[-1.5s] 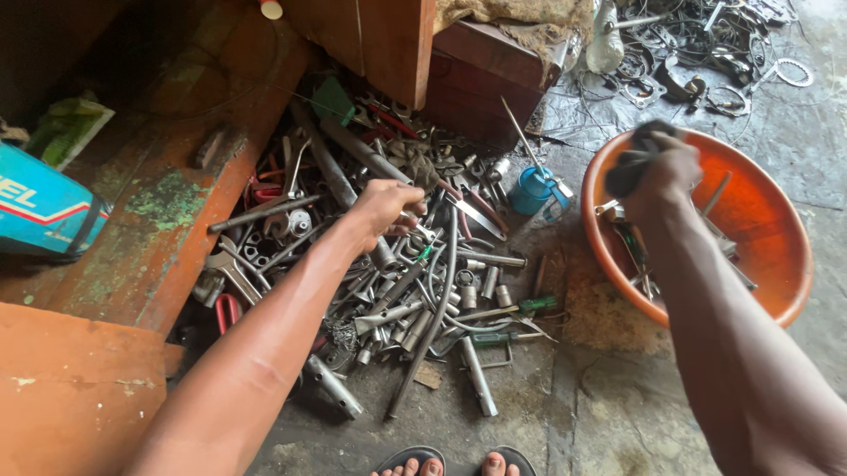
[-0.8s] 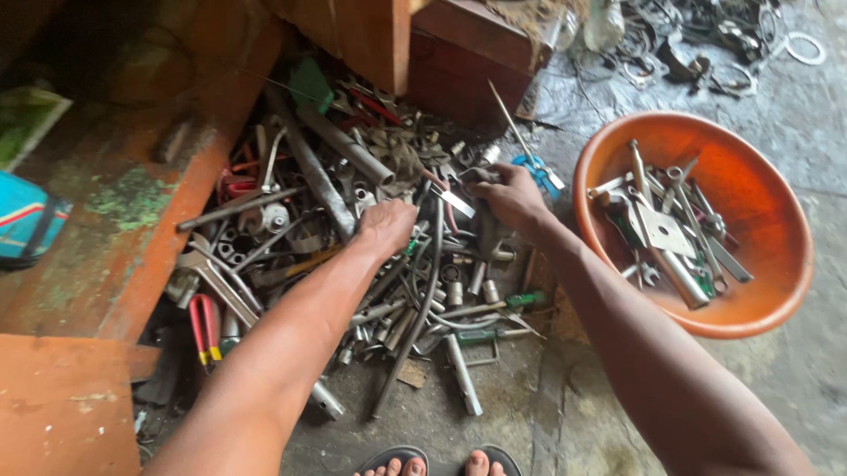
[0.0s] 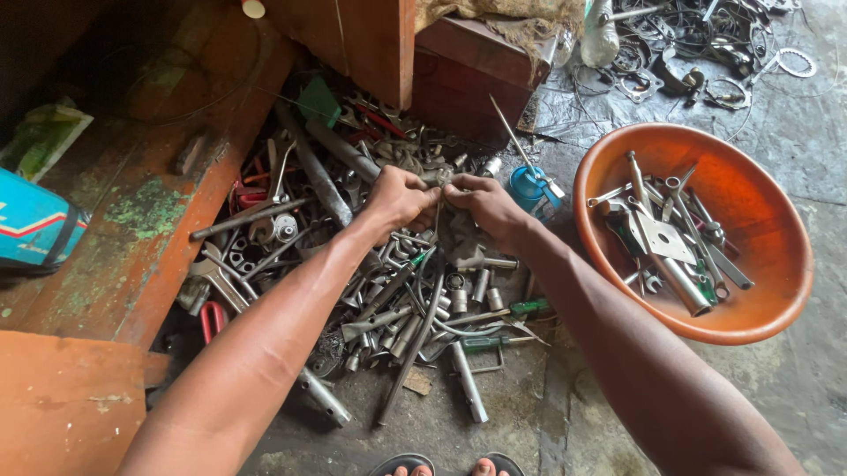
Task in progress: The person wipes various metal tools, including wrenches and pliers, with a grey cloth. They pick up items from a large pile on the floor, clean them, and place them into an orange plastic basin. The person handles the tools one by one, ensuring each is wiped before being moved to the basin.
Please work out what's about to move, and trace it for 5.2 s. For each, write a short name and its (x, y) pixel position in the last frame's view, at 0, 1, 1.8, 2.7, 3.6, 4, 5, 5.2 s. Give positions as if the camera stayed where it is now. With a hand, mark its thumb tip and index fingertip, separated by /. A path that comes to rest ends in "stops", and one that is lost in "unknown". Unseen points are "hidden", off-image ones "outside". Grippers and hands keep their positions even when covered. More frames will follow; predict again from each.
grey cloth: (463, 227) (410, 233) (442, 240) (456, 242) (438, 237) (444, 238) (451, 257) (445, 243)
small open-ended wrench: (438, 205) (384, 167) (404, 181) (405, 181) (379, 188) (373, 195) (423, 201) (387, 183)
left hand: (441, 191)/(433, 201) (348, 153)/(393, 160) (408, 171)/(411, 170) (410, 182)/(415, 182) (388, 186)/(388, 181) (382, 194)/(383, 188) (424, 214)/(430, 214) (394, 185)/(398, 179)
right hand: (448, 185)/(438, 192) (386, 196)/(392, 203) (428, 202)/(430, 201) (425, 221)/(440, 223) (425, 215)/(419, 199) (453, 219)/(412, 215) (428, 252)/(434, 254) (446, 204)/(435, 209)

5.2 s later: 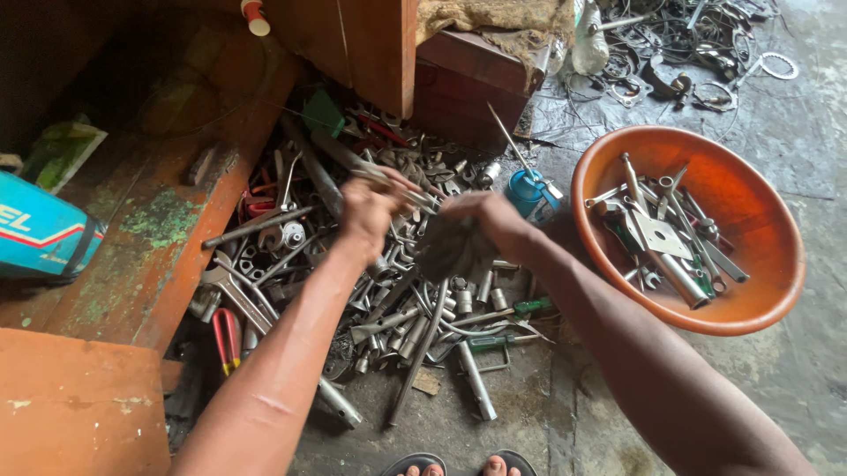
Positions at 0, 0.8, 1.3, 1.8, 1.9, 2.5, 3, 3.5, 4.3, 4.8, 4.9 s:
grey cloth: (450, 245) (453, 221) (456, 232) (454, 242) (459, 238) (462, 275) (542, 232) (532, 260) (533, 260) (455, 234) (454, 243)
small open-ended wrench: (394, 186) (430, 223) (437, 217) (435, 213) (439, 208) (590, 194) hidden hidden hidden hidden hidden
short metal socket bit: hidden hidden hidden hidden hidden hidden hidden hidden (478, 245) (440, 237) (438, 239)
left hand: (400, 189)/(404, 183) (427, 221)/(428, 244) (434, 207)/(435, 228) (431, 219)/(430, 237) (437, 214)/(434, 233) (541, 133)/(528, 152) (454, 253)/(456, 249) (469, 273)/(465, 261) (468, 238)/(464, 244) (443, 237)/(437, 232) (443, 240)/(432, 233)
right hand: (451, 207)/(440, 212) (441, 225)/(442, 213) (457, 188)/(450, 194) (445, 203)/(445, 213) (449, 194)/(452, 210) (447, 258)/(451, 262) (578, 179)/(581, 186) (524, 246)/(527, 248) (526, 231)/(512, 228) (457, 256)/(448, 221) (455, 261)/(446, 230)

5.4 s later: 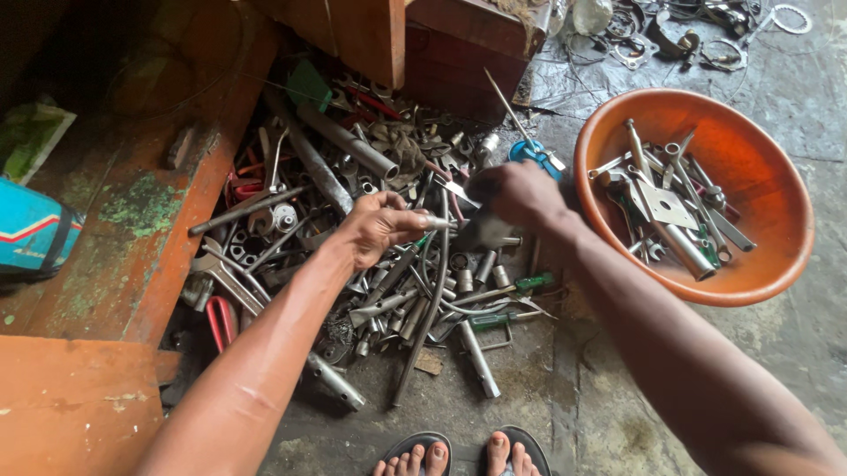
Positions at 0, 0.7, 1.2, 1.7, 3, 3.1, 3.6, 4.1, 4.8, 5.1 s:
grey cloth: (487, 218) (498, 166) (466, 201) (450, 210) (464, 237) (456, 230) (454, 226) (450, 236) (454, 233) (465, 234)
short metal socket bit: (435, 222) (417, 201) (427, 185) (432, 191) hidden hidden hidden (422, 211) (428, 224) (439, 221)
left hand: (421, 221)/(406, 207) (394, 198)/(394, 197) (418, 193)/(420, 182) (446, 202)/(427, 199) (442, 197)/(443, 211) (451, 202)/(457, 209) (436, 199)/(444, 205) (422, 203)/(432, 221) (423, 212)/(437, 232) (435, 213)/(443, 226)
right hand: (488, 197)/(473, 184) (510, 131)/(500, 126) (466, 154)/(453, 155) (447, 171)/(439, 182) (457, 185)/(458, 183) (458, 182)/(456, 179) (464, 189)/(456, 182) (445, 207)/(443, 196) (450, 198)/(442, 201) (471, 196)/(463, 197)

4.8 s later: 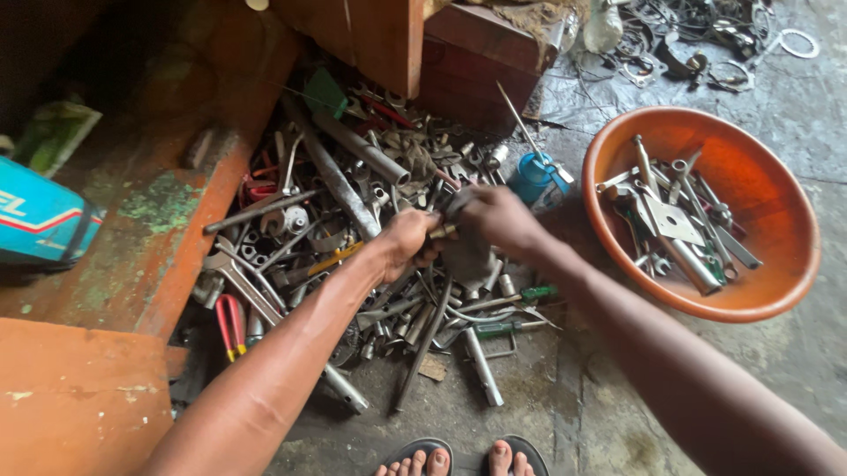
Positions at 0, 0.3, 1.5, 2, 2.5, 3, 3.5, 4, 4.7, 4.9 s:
grey cloth: (466, 241) (476, 242) (463, 210) (403, 192) (360, 195) (317, 169) (330, 217) (432, 189) (448, 207) (448, 238)
long flat-tipped steel rod: hidden hidden hidden hidden hidden hidden (433, 205) (457, 168) (466, 179) (494, 174)
long curved grey hose: (442, 304) (442, 304) (442, 304) (442, 304) (442, 304) (442, 304) (500, 280) (516, 275) stops
left hand: (436, 220)/(449, 239) (447, 221)/(455, 233) (426, 179)/(430, 199) (386, 155)/(402, 160) (324, 136)/(341, 147) (251, 102)/(296, 104) (344, 166)/(365, 173) (458, 154)/(474, 172) (460, 182)/(474, 202) (467, 210)/(467, 234)
right hand: (463, 206)/(454, 210) (482, 205)/(475, 207) (490, 174)/(471, 169) (442, 146)/(428, 134) (429, 246)/(427, 242) (421, 248)/(431, 250) (448, 179)/(444, 193) (461, 141)/(452, 153) (486, 138)/(474, 150) (526, 132)/(512, 135)

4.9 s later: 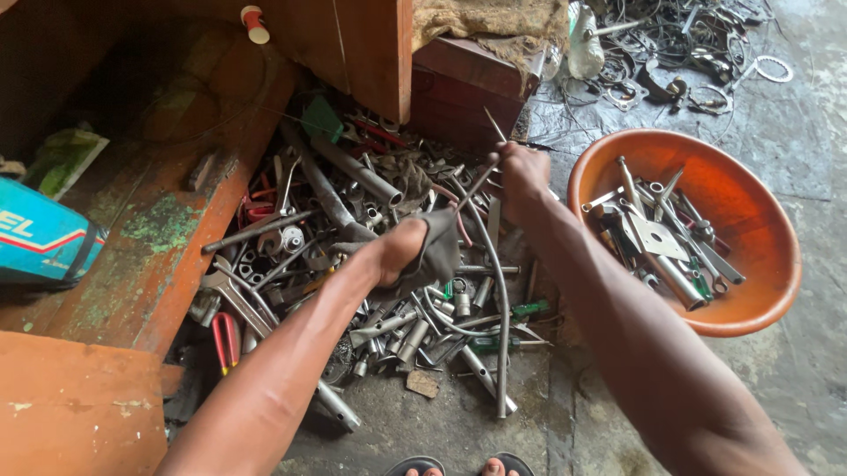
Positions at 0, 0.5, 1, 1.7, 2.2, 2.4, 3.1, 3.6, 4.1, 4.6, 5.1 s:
grey cloth: (431, 247) (422, 247) (379, 237) (371, 223) (283, 231) (285, 222) (352, 224) (371, 223) (397, 194) (417, 224) (419, 223)
long flat-tipped steel rod: (475, 186) (494, 180) (472, 171) (388, 229) (555, 213) (636, 188) (651, 203) (651, 203) (651, 203) hidden hidden
pliers with reddish-brown handles: hidden hidden hidden hidden hidden hidden hidden (475, 207) (444, 138) (424, 173) (429, 166)
left hand: (450, 220)/(449, 243) (434, 253)/(440, 267) (359, 191)/(387, 205) (326, 175)/(341, 174) (200, 178)/(234, 167) (229, 179)/(269, 173) (335, 172)/(378, 196) (363, 182)/(394, 190) (410, 160)/(427, 168) (416, 184)/(436, 191) (421, 187)/(444, 192)
right hand: (507, 148)/(495, 151) (491, 173)/(470, 180) (487, 177)/(475, 190) (381, 246)/(389, 231) (530, 225)/(538, 213) (613, 216)/(643, 210) (452, 242)/(466, 227) (502, 221)/(495, 237) (491, 203)/(480, 190) (447, 178)/(444, 205) (444, 169)/(430, 190)

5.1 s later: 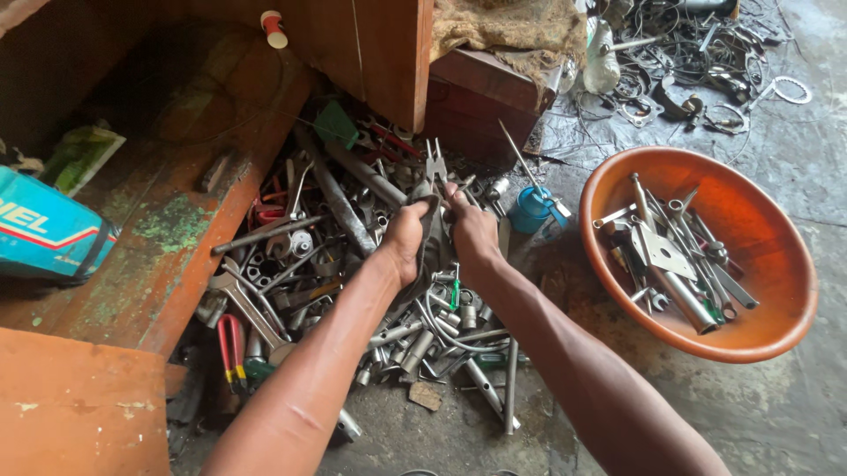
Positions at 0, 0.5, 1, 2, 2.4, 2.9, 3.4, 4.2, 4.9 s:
grey cloth: (429, 238) (413, 264) (399, 274) (399, 292) (364, 248) (400, 271) (394, 274) (346, 197) (326, 205)
pliers with reddish-brown handles: (439, 181) (521, 148) (413, 216) (512, 196) (481, 210) (410, 240) (404, 250) (706, 238) (690, 250)
left hand: (432, 202)/(454, 208) (405, 225)/(435, 237) (396, 200)/(418, 222) (399, 225)/(421, 243) (329, 204)/(351, 195) (390, 180)/(383, 197) (381, 201)/(364, 199) (276, 134)/(315, 122) (290, 160)/(320, 157)
right hand: (455, 185)/(440, 205) (520, 154)/(500, 176) (440, 203)/(447, 209) (518, 177)/(507, 186) (498, 198)/(475, 219) (414, 280)/(427, 288) (415, 278)/(430, 287) (674, 209)/(685, 238) (488, 232)/(491, 223)

